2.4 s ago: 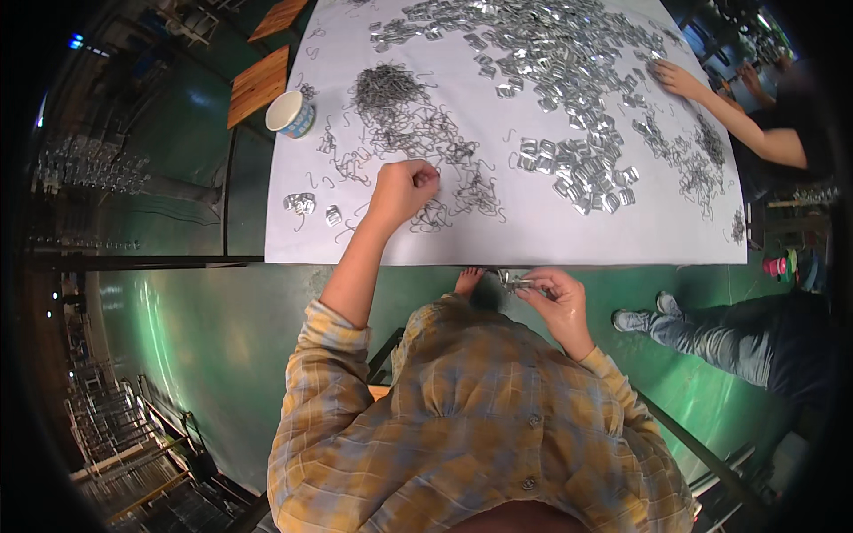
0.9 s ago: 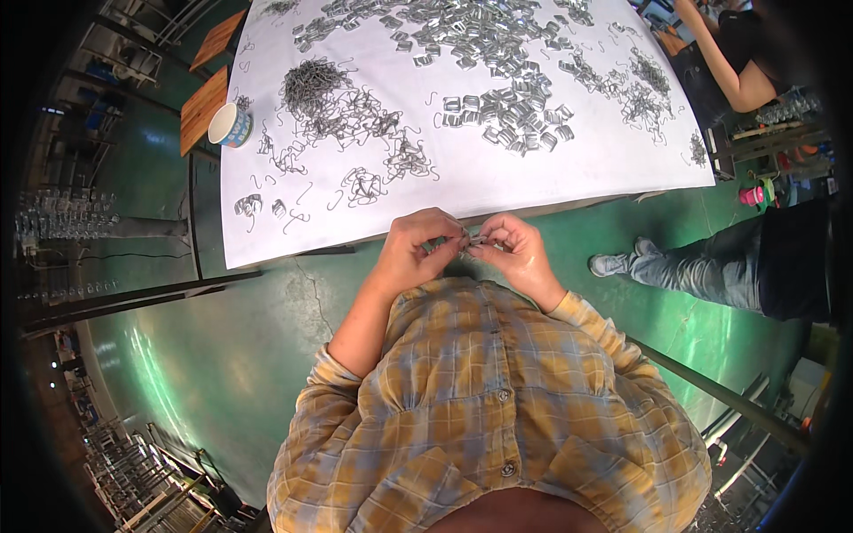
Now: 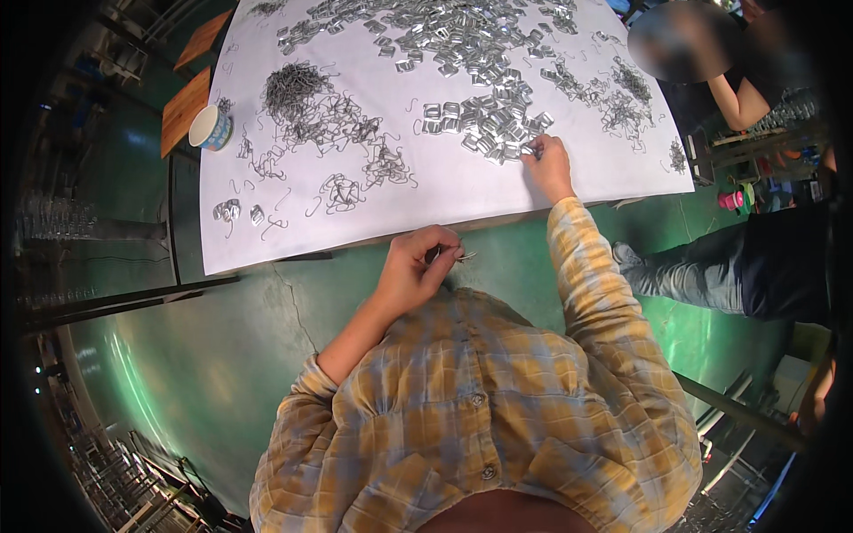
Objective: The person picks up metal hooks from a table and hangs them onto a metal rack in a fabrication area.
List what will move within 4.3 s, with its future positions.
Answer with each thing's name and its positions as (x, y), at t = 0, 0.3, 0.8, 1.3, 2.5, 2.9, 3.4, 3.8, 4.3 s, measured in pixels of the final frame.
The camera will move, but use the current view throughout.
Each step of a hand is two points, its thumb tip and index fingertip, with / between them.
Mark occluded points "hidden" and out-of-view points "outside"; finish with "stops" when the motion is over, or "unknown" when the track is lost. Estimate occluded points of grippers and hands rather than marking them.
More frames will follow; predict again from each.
chain of metal buckles and hooks: (461, 256) (464, 255) (476, 252) (423, 250) (433, 252) (430, 245) (424, 263) stops
silver metal buckle: (537, 149) (507, 158) (488, 222) (464, 234) (442, 247) (434, 241) (429, 256) (428, 255) hidden
left hand: (454, 250)/(453, 251) (455, 251)/(454, 250) (470, 242)/(470, 236) (397, 222)/(399, 216) (425, 240)/(423, 239) (424, 240)/(421, 241) (408, 248)/(404, 249) (412, 246)/(410, 244) (419, 247)/(416, 245)
right hand: (524, 155)/(532, 146) (505, 179)/(507, 159) (492, 239)/(482, 214) (476, 241)/(464, 221) (446, 252)/(441, 227) (442, 253)/(434, 230) (436, 260)/(431, 241) stops

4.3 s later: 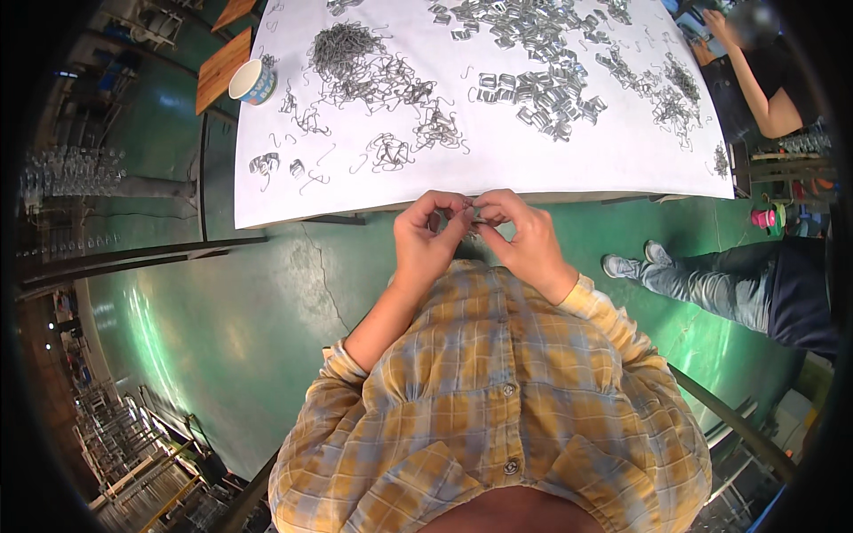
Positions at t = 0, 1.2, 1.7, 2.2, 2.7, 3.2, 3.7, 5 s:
chain of metal buckles and hooks: (473, 225) (484, 223) (486, 227) (470, 225) (477, 224) (495, 220) (523, 221) (632, 350)
silver metal buckle: hidden (503, 179) (492, 203) (506, 212) (505, 215) (519, 213) (538, 213) hidden
left hand: (464, 214)/(461, 211) (482, 216)/(478, 212) (481, 221)/(478, 215) (313, 147)/(315, 142) (347, 127)/(350, 125) (377, 113)/(376, 114) (515, 191)/(518, 188) (673, 362)/(680, 345)
right hand: (484, 225)/(479, 206) (510, 181)/(505, 178) (495, 211)/(497, 203) (508, 219)/(511, 212) (505, 223)/(507, 215) (520, 220)/(522, 212) (538, 224)/(538, 215) (654, 337)/(659, 333)

